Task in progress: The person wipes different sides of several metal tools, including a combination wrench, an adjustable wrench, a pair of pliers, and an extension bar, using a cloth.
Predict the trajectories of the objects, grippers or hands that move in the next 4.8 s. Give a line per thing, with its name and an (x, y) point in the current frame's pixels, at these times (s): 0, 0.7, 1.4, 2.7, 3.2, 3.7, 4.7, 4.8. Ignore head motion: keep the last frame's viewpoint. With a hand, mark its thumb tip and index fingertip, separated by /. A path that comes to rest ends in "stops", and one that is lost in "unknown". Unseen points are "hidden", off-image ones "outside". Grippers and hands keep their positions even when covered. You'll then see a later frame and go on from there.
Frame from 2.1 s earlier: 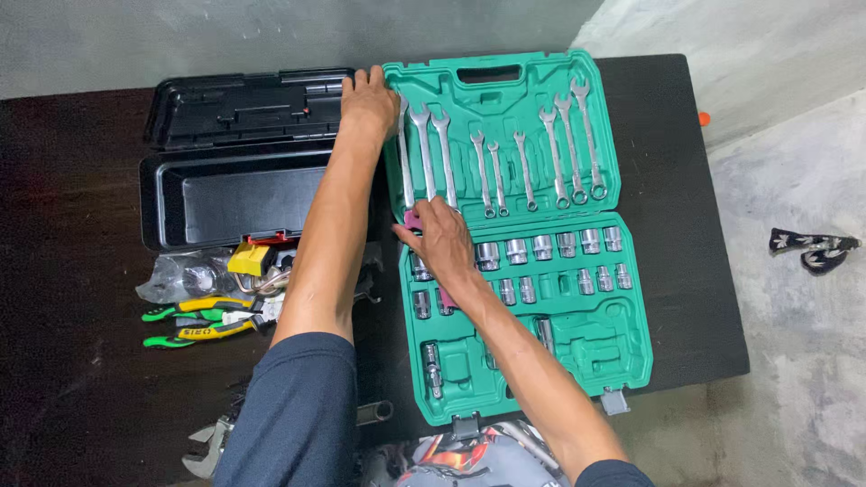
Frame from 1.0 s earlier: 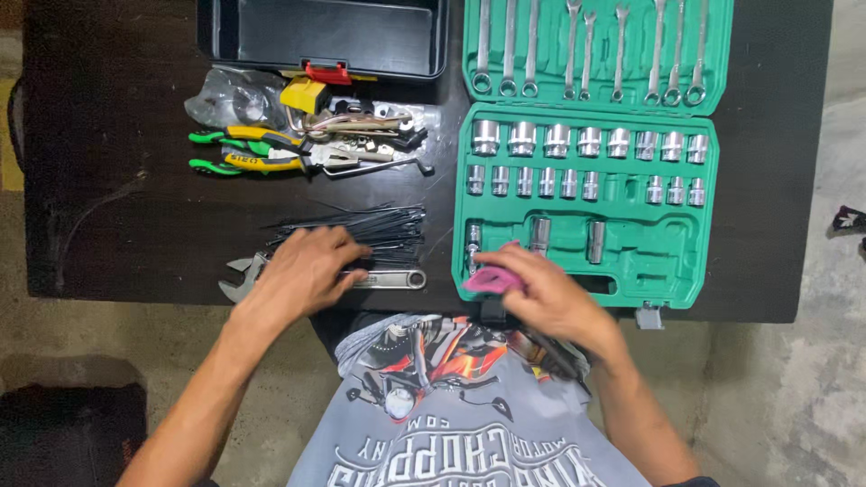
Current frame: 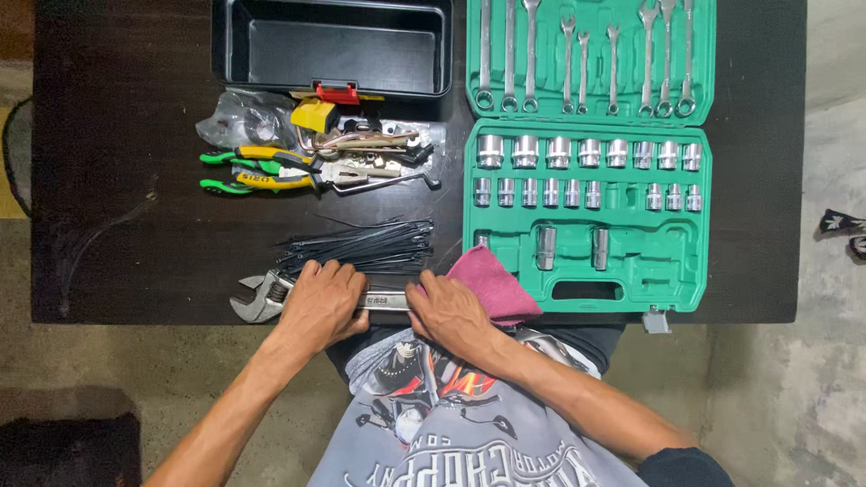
silver adjustable wrench: (325, 299) (325, 295) (369, 269) (385, 270) stops
pink cloth: (492, 284) (503, 276) (551, 281) (544, 271) (545, 268) (533, 270) (541, 278) (545, 280)
left hand: (364, 317)/(352, 290) (391, 307)/(373, 285) (447, 280)/(438, 246) (471, 286)/(458, 251) (470, 286)/(455, 253) (470, 288)/(458, 256) stops
right hand: (412, 316)/(413, 292) (432, 306)/(433, 272) (548, 268)/(553, 255) (541, 285)/(521, 263) (556, 286)/(542, 267) (550, 294)/(532, 273) (545, 290)/(533, 274) (550, 284)/(539, 264)

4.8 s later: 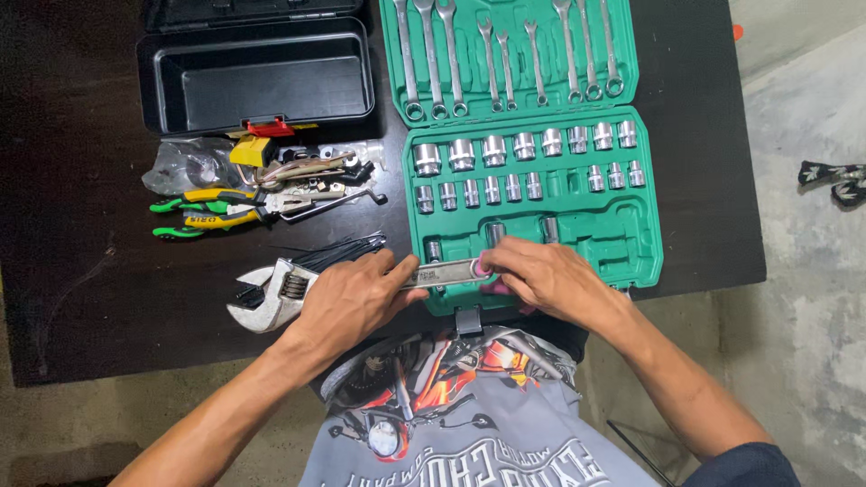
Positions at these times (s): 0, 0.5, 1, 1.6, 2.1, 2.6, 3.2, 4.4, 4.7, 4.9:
silver adjustable wrench: (352, 284) (358, 285) (354, 281) (357, 278) (361, 271) (366, 278) (370, 272) stops
pink cloth: (490, 276) (493, 274) (487, 271) (491, 270) (483, 247) (491, 261) (465, 248) (487, 237) (466, 234) (462, 246)
left hand: (421, 296)/(408, 264) (430, 295)/(416, 265) (425, 290)/(411, 260) (428, 288)/(414, 258) (430, 282)/(416, 246) (438, 291)/(426, 260) (439, 281)/(428, 249) (437, 266)/(415, 245) (436, 269)/(412, 250) (436, 275)/(424, 243)
right hand: (495, 279)/(481, 262) (488, 271)/(496, 265) (486, 265)/(485, 253) (491, 271)/(481, 246) (494, 247)/(487, 236) (479, 277)/(490, 266) (466, 260)/(464, 242) (500, 266)/(487, 216) (487, 267)/(466, 225) (489, 270)/(464, 238)

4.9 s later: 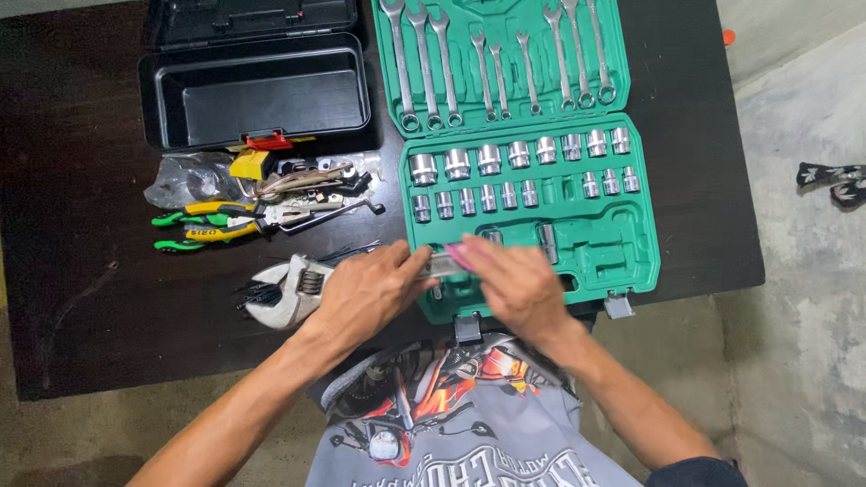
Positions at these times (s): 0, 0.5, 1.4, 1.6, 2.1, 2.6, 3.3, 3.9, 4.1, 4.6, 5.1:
silver adjustable wrench: (368, 276) (392, 255) (433, 223) (449, 238) (463, 253) (466, 259) (461, 263) (448, 261) stops
pink cloth: (460, 254) (479, 324) (468, 286) (426, 306) (439, 309) (451, 304) (443, 279) (487, 235) (496, 230) (510, 224) (509, 224)
left hand: (435, 283)/(423, 252) (429, 296)/(449, 267) (420, 250)/(435, 260) (408, 254)/(443, 259) (421, 270)/(455, 266) (442, 287)/(445, 277) (434, 303)/(429, 271) (423, 297)/(422, 269) stops
right hand: (488, 277)/(462, 246) (468, 318)/(462, 326) (480, 305)/(470, 267) (445, 319)/(428, 289) (423, 334)/(421, 322) (468, 319)/(433, 304) (467, 298)/(431, 274) (510, 257)/(482, 220) (521, 257)/(494, 214) (529, 248)/(510, 214) (529, 249)/(504, 211)

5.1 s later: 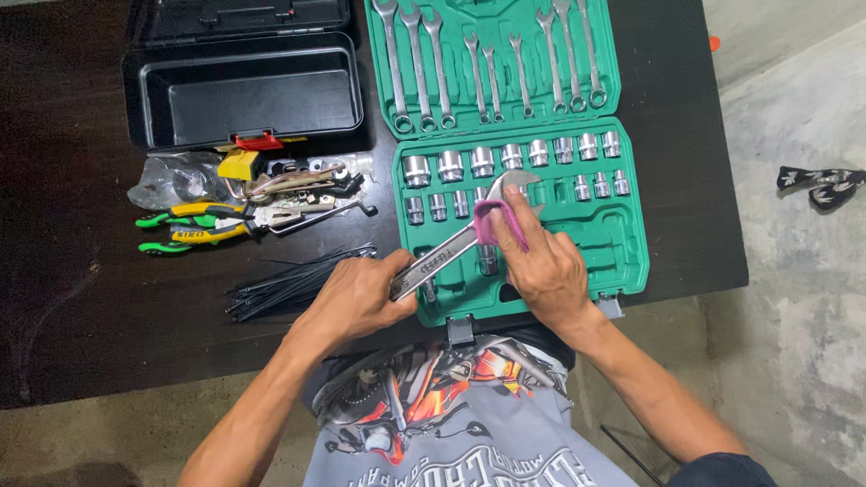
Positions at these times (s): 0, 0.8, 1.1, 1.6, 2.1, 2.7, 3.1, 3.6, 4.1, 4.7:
pink cloth: (499, 223) (508, 223) (512, 224) (497, 228) (507, 224) (504, 236) (505, 213) (519, 198) (541, 222) (528, 229)
right hand: (519, 248)/(495, 210) (524, 245)/(499, 211) (513, 246)/(507, 202) (508, 246)/(482, 218) (519, 248)/(497, 211) (506, 255)/(490, 228) (490, 243)/(492, 198) (499, 213)/(527, 152) (540, 190)/(529, 181) (530, 216)/(522, 196)

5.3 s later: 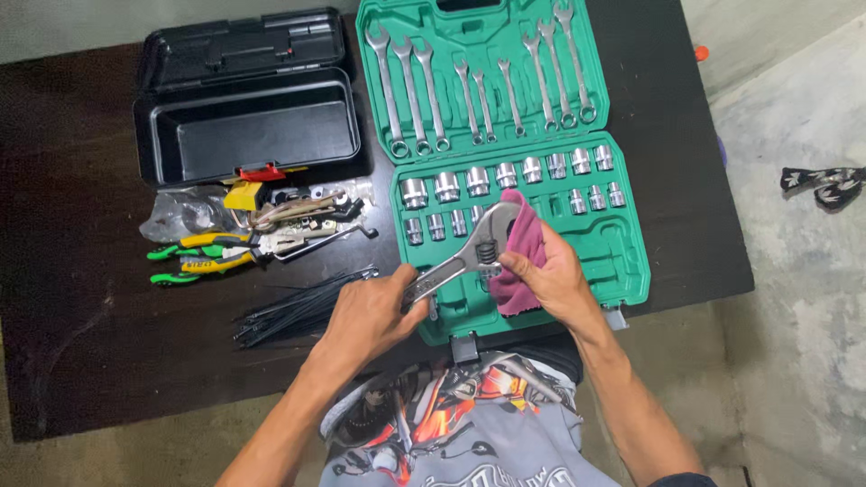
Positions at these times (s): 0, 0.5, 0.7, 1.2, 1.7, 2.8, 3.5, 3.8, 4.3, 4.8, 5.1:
silver adjustable wrench: (428, 281) (421, 279) (417, 281) (419, 278) (421, 283) (402, 303) (402, 302) (401, 302) (406, 300) (405, 302) (402, 290)
pink cloth: (521, 254) (506, 265) (514, 254) (517, 257) (554, 247) (475, 248) (486, 265) (517, 255) (487, 280) (487, 282) (499, 284)
left hand: (426, 301)/(408, 284) (441, 285)/(426, 265) (439, 288)/(425, 268) (440, 288)/(426, 262) (443, 285)/(421, 281) (443, 287)/(418, 298) (442, 287)/(417, 297) (439, 286)/(415, 295) (446, 292)/(425, 296) (453, 293)/(427, 292) (452, 282)/(420, 285)
right hand: (503, 257)/(508, 216) (510, 246)/(496, 229) (492, 274)/(508, 250) (498, 279)/(509, 253) (540, 244)/(546, 217) (486, 275)/(482, 239) (501, 281)/(490, 235) (521, 275)/(518, 239) (493, 292)/(499, 226) (483, 284)/(486, 265) (494, 263)/(494, 256)

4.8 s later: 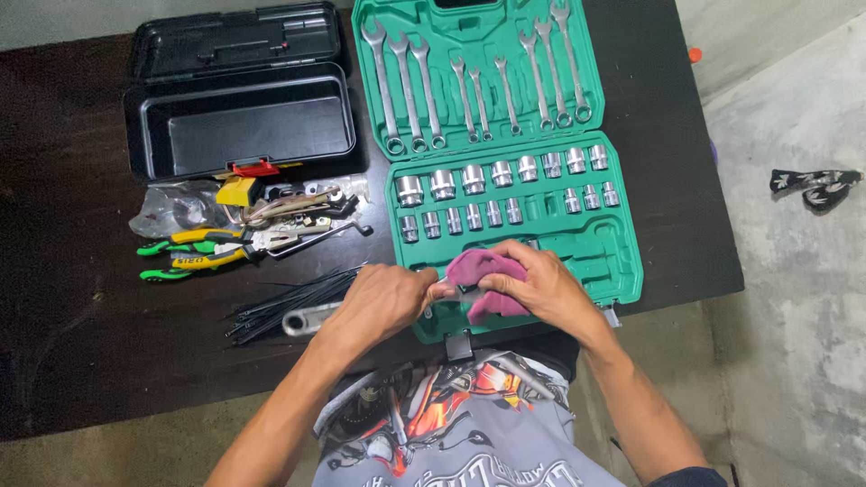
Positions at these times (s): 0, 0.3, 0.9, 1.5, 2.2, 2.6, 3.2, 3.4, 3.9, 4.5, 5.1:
pink cloth: (486, 280) (497, 282) (488, 285) (483, 291) (486, 291) (514, 280) (476, 277) (472, 259) (471, 272) (462, 276) (469, 273)
left hand: (451, 291)/(425, 290) (451, 280)/(418, 283) (451, 286)/(418, 289) (449, 284)/(418, 286) (443, 277)/(416, 283) (439, 272)/(418, 276) (439, 272)/(418, 277) (438, 271)/(419, 276) (439, 270)/(422, 280) (446, 296)/(427, 271) (448, 292)/(428, 268)
right hand: (482, 282)/(484, 262) (492, 261)/(492, 253) (486, 264)/(486, 247) (477, 264)/(480, 249) (486, 299)/(474, 282) (504, 271)/(505, 259) (469, 297)/(465, 265) (463, 286)/(465, 246) (463, 295)/(456, 267) (467, 296)/(455, 268) (461, 292)/(459, 263)

